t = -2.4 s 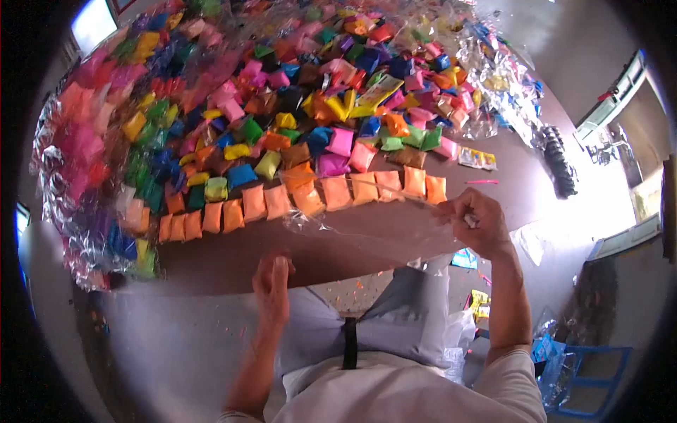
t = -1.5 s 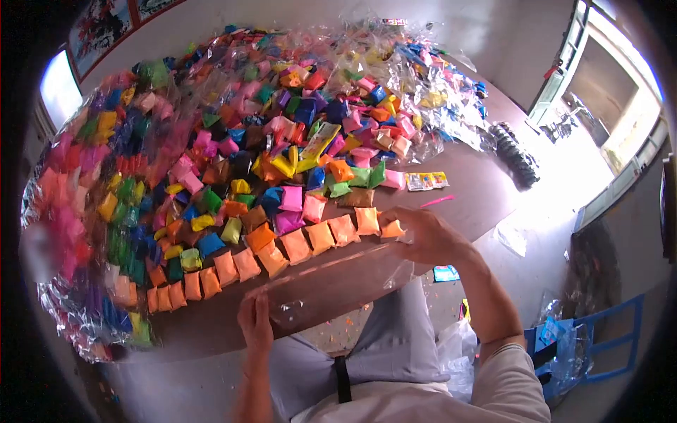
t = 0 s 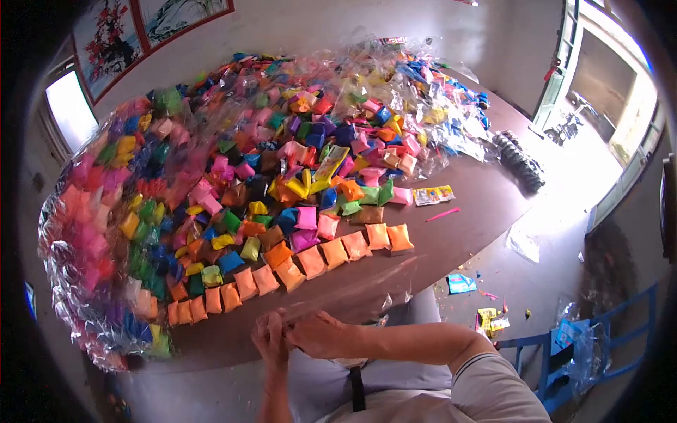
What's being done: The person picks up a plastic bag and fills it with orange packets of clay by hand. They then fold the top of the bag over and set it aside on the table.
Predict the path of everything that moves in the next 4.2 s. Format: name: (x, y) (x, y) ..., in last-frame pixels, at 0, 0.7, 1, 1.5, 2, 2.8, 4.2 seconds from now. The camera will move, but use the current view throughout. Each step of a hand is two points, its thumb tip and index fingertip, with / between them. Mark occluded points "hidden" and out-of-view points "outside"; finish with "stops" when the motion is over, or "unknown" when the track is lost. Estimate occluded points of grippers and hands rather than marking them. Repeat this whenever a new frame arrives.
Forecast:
clear plastic bag: (349, 299) (327, 308) (340, 311) (331, 292) stops
orange clay packet: (400, 238) (400, 238) (400, 238) (400, 238) (406, 229) (390, 217) (409, 225)
orange clay packet: (378, 237) (378, 237) (378, 237) (378, 237) (378, 237) (378, 237) (405, 233)
right hand: (304, 345)/(300, 335) (369, 316)/(358, 305) (373, 335)/(365, 319) (409, 237)/(405, 223) (416, 221)/(405, 225) (395, 219)/(390, 215) (413, 220)/(412, 221)

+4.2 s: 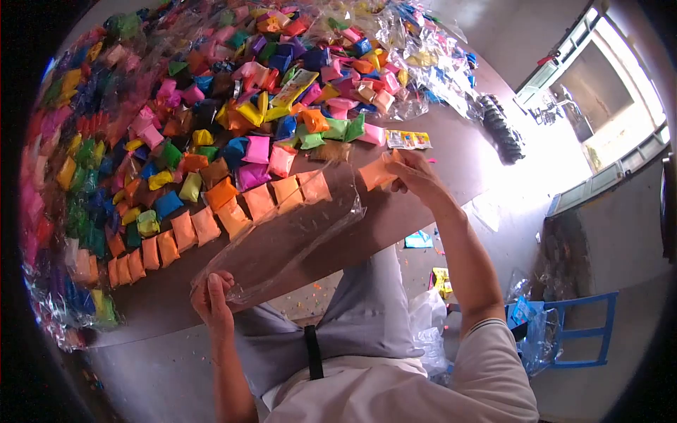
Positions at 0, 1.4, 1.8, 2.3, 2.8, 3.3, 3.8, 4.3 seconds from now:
clear plastic bag: (288, 241) (282, 246) (281, 236) (284, 243) (283, 254) (285, 250) (283, 253) (294, 255)
orange clay packet: (381, 169) (351, 191) (232, 268) (230, 287) (237, 279) (235, 292) (236, 297) (244, 297)
orange clay packet: (374, 178) (362, 199) (250, 271) (243, 286) (248, 277) (242, 292) (243, 296) (248, 298)
left hand: (211, 274)/(225, 288) (216, 277)/(229, 281) (220, 278)/(229, 280) (225, 275)/(234, 280) (219, 274)/(232, 275) (221, 273)/(229, 266) (225, 276)/(232, 271) (236, 281)/(236, 278)
right hand: (387, 163)/(385, 166) (366, 196)/(381, 173) (256, 273)/(255, 243) (245, 286)/(252, 273) (245, 287)/(248, 265) (251, 305)/(242, 279) (253, 308)/(253, 288) (265, 310)/(266, 296)

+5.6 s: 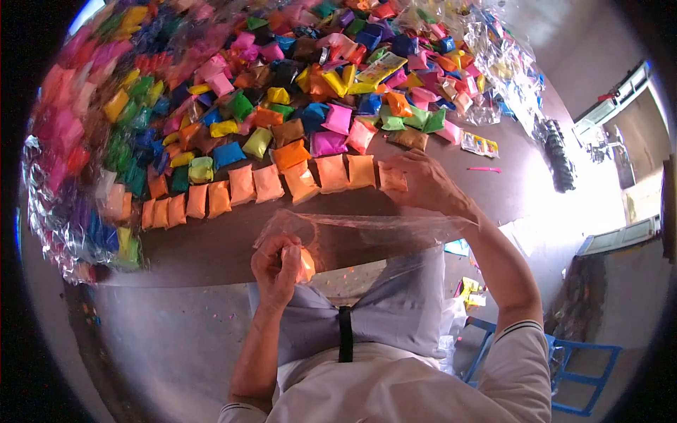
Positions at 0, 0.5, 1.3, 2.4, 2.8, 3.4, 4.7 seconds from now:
clear plastic bag: (365, 238) (360, 240) (348, 240) (346, 232) (351, 232) (341, 233) (333, 237)
orange clay packet: (392, 177) (370, 170) (374, 283) (325, 257) (324, 258) hidden hidden
orange clay packet: (362, 171) (362, 171) (355, 293) (313, 260) (312, 260) hidden hidden
orange clay packet: (332, 173) (332, 173) (332, 173) (332, 173) (332, 173) (318, 176) (305, 190)
orange clay packet: (300, 182) (300, 182) (300, 182) (300, 182) (300, 182) (300, 182) (288, 192)
right hand: (392, 192)/(385, 164) (371, 186)/(364, 157) (374, 302)/(374, 274) (354, 246)/(350, 243) (342, 179)/(335, 156) (324, 189)/(309, 157) (314, 203)/(300, 181)

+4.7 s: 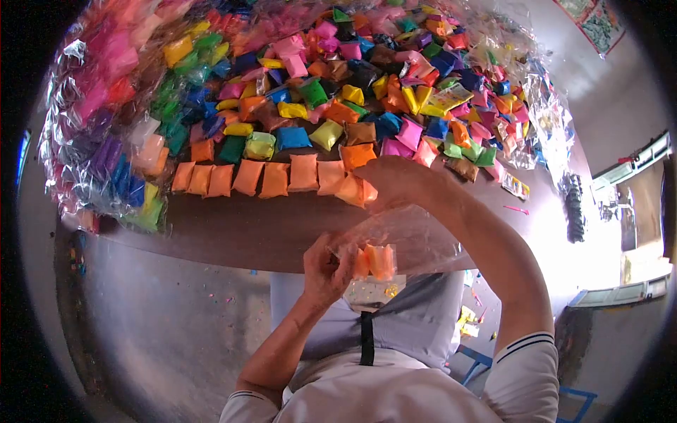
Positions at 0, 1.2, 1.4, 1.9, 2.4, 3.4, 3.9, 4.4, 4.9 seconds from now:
clear plastic bag: (400, 243) (413, 245) (408, 246) (410, 244) (400, 248) (397, 245) (405, 249) (394, 253) (386, 253)
orange clay packet: (366, 192) (386, 186) (385, 196) (417, 152) (421, 257) (412, 256) (413, 258) hidden hidden
orange clay packet: (350, 190) (385, 207) (376, 200) (409, 152) (406, 257) (400, 256) (401, 258) hidden hidden
orange clay packet: (331, 178) (331, 178) (331, 178) (331, 178) (331, 178) (331, 178) (331, 178) (329, 176) (302, 175)
right hand: (377, 207)/(364, 183) (394, 193)/(388, 164) (389, 211)/(368, 180) (413, 168)/(407, 143) (408, 257)/(399, 251) (417, 254)/(425, 261) (387, 189)/(386, 181) (332, 191)/(325, 158) (304, 190)/(300, 156)

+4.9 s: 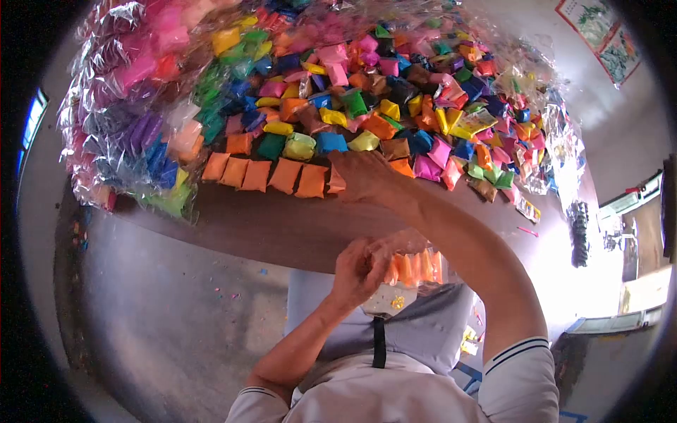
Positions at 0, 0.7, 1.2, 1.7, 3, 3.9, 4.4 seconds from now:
clear plastic bag: (415, 259) (434, 255) (432, 254) (430, 253) (430, 259) (407, 273) (426, 260)
orange clay packet: (340, 180) (471, 261) (463, 254) (463, 253) (454, 264) hidden hidden
orange clay packet: (333, 182) (463, 264) (454, 259) (455, 258) (446, 265) hidden hidden
orange clay packet: (311, 181) (311, 181) (311, 181) (311, 181) (311, 181) (280, 174) (343, 157)
orange clay packet: (285, 176) (285, 176) (285, 176) (285, 176) (285, 176) (277, 179) (327, 166)
right hand: (341, 194)/(340, 162) (469, 263)/(465, 252) (464, 260)/(461, 253) (471, 249)/(466, 243) (395, 202)/(393, 186) (279, 189)/(281, 161) (327, 177)/(342, 140)

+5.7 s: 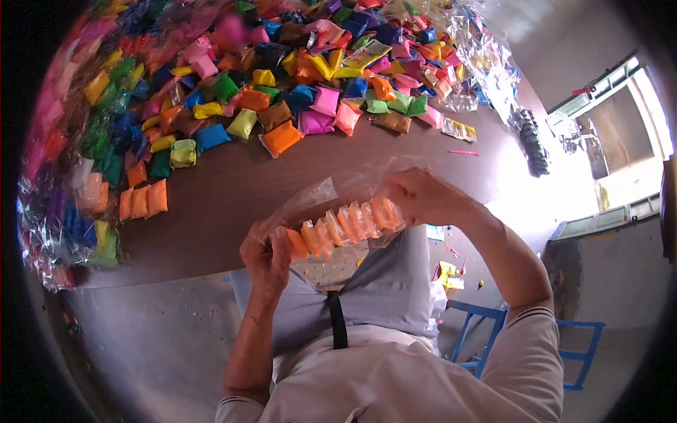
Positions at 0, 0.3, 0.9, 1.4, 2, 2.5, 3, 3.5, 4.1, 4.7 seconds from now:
clear plastic bag: (341, 214) (343, 213) (311, 245) (300, 260) (359, 212) (339, 219) (343, 212) (344, 211) (346, 212) (352, 211)
orange clay packet: (158, 198) (158, 198) (158, 198) (157, 202) (140, 208) (375, 153) (408, 192) (398, 196) (399, 203) (405, 209)
orange clay packet: (141, 202) (141, 202) (141, 202) (141, 202) (138, 213) (353, 176) (398, 196) (390, 198) (390, 209) (394, 213)
left hand: (280, 228)/(283, 222) (283, 231)/(285, 225) (281, 236)/(278, 233) (287, 241)/(278, 229) (303, 235)/(297, 218) (279, 232)/(283, 231) (281, 228)/(282, 222) (281, 229)/(283, 226) (281, 229)/(283, 227) (284, 228)/(285, 222)
right hand: (388, 196)/(388, 197) (428, 153)/(420, 168) (158, 215)/(157, 192) (159, 211)/(152, 185) (139, 218)/(130, 191) (357, 178)/(358, 143) (404, 195)/(417, 190) (402, 184)/(398, 176) (401, 188)/(387, 176) (414, 201)/(397, 195)

